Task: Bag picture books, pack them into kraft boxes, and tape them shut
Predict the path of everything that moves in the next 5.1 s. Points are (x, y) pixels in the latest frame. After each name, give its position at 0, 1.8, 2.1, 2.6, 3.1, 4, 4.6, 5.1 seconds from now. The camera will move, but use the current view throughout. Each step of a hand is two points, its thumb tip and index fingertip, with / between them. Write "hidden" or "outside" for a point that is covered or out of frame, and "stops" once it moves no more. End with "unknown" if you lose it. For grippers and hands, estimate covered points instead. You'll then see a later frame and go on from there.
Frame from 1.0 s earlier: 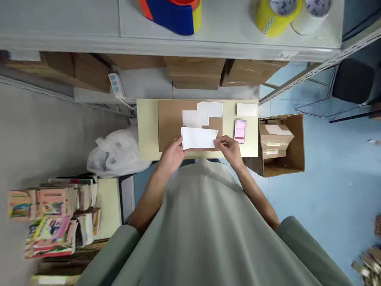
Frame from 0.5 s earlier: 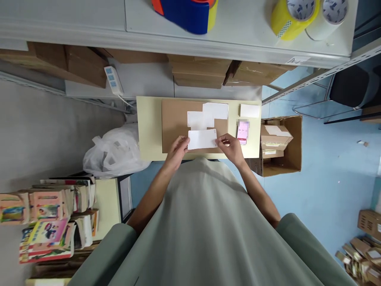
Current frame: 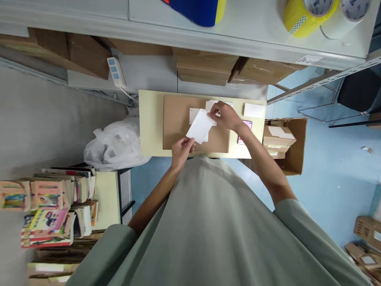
white shipping label: (201, 126) (200, 128) (199, 127) (199, 125) (200, 128) (201, 129) (202, 111) hidden
taped kraft box: (195, 125) (195, 125) (195, 125) (195, 125) (195, 125) (195, 125) (197, 124) (196, 141)
left hand: (196, 136)/(193, 142) (201, 137)/(199, 144) (201, 136)/(199, 144) (201, 138)/(199, 145) (194, 135)/(195, 143) (163, 139)/(167, 137) (164, 141)/(165, 134) (157, 136)/(159, 132)
right hand: (208, 114)/(210, 116) (198, 115)/(196, 116) (200, 132)/(198, 136) (196, 137)/(193, 140) (202, 138)/(201, 141) (232, 140)/(231, 142) (226, 144)/(225, 139) (224, 143)/(231, 154)

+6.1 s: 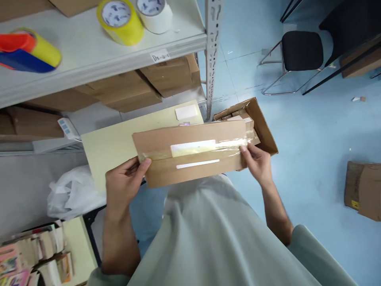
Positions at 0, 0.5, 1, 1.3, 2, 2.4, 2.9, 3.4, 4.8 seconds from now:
taped kraft box: (192, 153) (260, 142) (250, 144) (251, 151) (251, 151) hidden hidden hidden hidden
left hand: (150, 159)/(149, 157) (247, 148)/(244, 149) (238, 153)/(235, 149) (226, 154)/(222, 150) (101, 265)/(117, 254) outside outside outside outside
right hand: (242, 148)/(236, 147) (293, 130)/(291, 130) (274, 134)/(273, 131) (258, 133)/(255, 132) (112, 210)/(121, 199) (46, 285)/(62, 267) outside outside outside

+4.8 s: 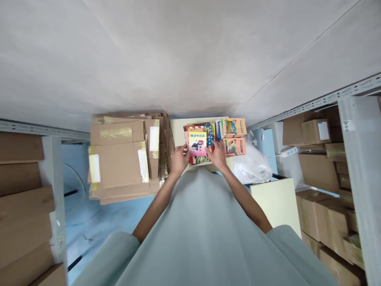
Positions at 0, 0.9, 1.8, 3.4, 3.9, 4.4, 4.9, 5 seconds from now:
small yellow and pink picture book: (198, 144) (218, 144) (211, 152) hidden (225, 140) (204, 145) (198, 143) (192, 144)
salmon pink booklet: hidden (193, 143) (194, 140) (168, 145) (203, 144) (195, 142) stops
large red striped picture book: (204, 139) (206, 143) (206, 145) (200, 129) stops
left hand: (191, 149)/(189, 146) (192, 147)/(188, 142) (197, 146)/(192, 143) (165, 146)/(166, 143) (202, 142)/(198, 141) (194, 144)/(192, 143) (195, 140)/(194, 142) (194, 141)/(192, 142)
right hand: (205, 147)/(209, 141) (213, 147)/(218, 145) (209, 151)/(211, 149) unknown

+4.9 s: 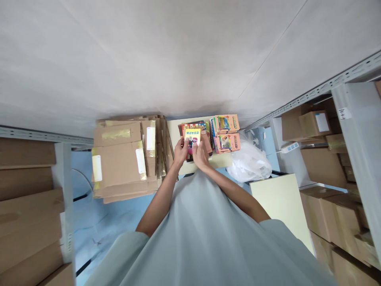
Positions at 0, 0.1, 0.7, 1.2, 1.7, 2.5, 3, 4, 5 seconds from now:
small yellow and pink picture book: (192, 141) (187, 142) (191, 142) (208, 149) (268, 186) (304, 221) (304, 220) (293, 212) (305, 223)
left hand: (188, 137)/(188, 140) (187, 138)/(187, 141) (182, 142)/(180, 138) (197, 150)/(197, 149) (283, 197)/(273, 190) (328, 245)/(322, 237) (333, 237)/(317, 224) (316, 229)/(315, 218) (336, 240)/(328, 235)

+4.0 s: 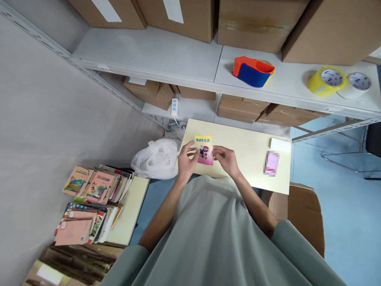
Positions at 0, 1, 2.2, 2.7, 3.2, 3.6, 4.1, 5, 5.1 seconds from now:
small yellow and pink picture book: (204, 149) (207, 148) (205, 147) (207, 150) (200, 144) (195, 132) stops
left hand: (199, 150)/(196, 143) (194, 149)/(193, 150) (196, 143)/(196, 150) (200, 151)/(197, 141) (190, 148)/(192, 142) (170, 157)/(171, 151) (156, 167)/(159, 166) (136, 156)/(139, 154) (138, 154)/(141, 152)
right hand: (212, 151)/(209, 149) (215, 147)/(213, 149) (215, 142)/(217, 153) (215, 148)/(217, 146) (202, 142)/(206, 143) (193, 147)/(197, 146) (176, 157)/(181, 157) (146, 147)/(148, 148) (155, 143)/(157, 144)

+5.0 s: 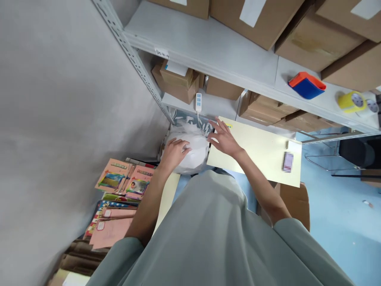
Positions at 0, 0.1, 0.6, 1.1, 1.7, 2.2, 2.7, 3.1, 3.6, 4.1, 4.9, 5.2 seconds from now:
small yellow and pink picture book: (227, 127) (227, 127) (227, 127) (227, 127) (227, 127) (227, 127) (227, 127) (227, 127) (227, 127) (225, 130) (241, 136) (243, 142)
long translucent plastic bag: (195, 145) (203, 143) (251, 142) (286, 151) (276, 146) (269, 145) (266, 142) (263, 141) (266, 140) stops
left hand: (190, 148)/(191, 147) (192, 147)/(193, 145) (221, 135)/(223, 134) (251, 139)/(250, 141) (249, 136)/(250, 133) (252, 158)/(254, 152) (247, 157)/(247, 145) (245, 154)/(246, 140) (241, 145)/(238, 137) (219, 136)/(217, 134) (236, 138)/(235, 140) (239, 145)/(238, 146)
right hand: (208, 140)/(207, 141) (220, 137)/(218, 138) (274, 146)/(269, 147) (306, 152)/(302, 155) (291, 147)/(288, 147) (286, 140)/(283, 139) (263, 155)/(260, 152) (272, 160)/(266, 160) (257, 151)/(254, 149) (229, 145)/(225, 139) (245, 139)/(242, 143) (246, 147)/(245, 149)

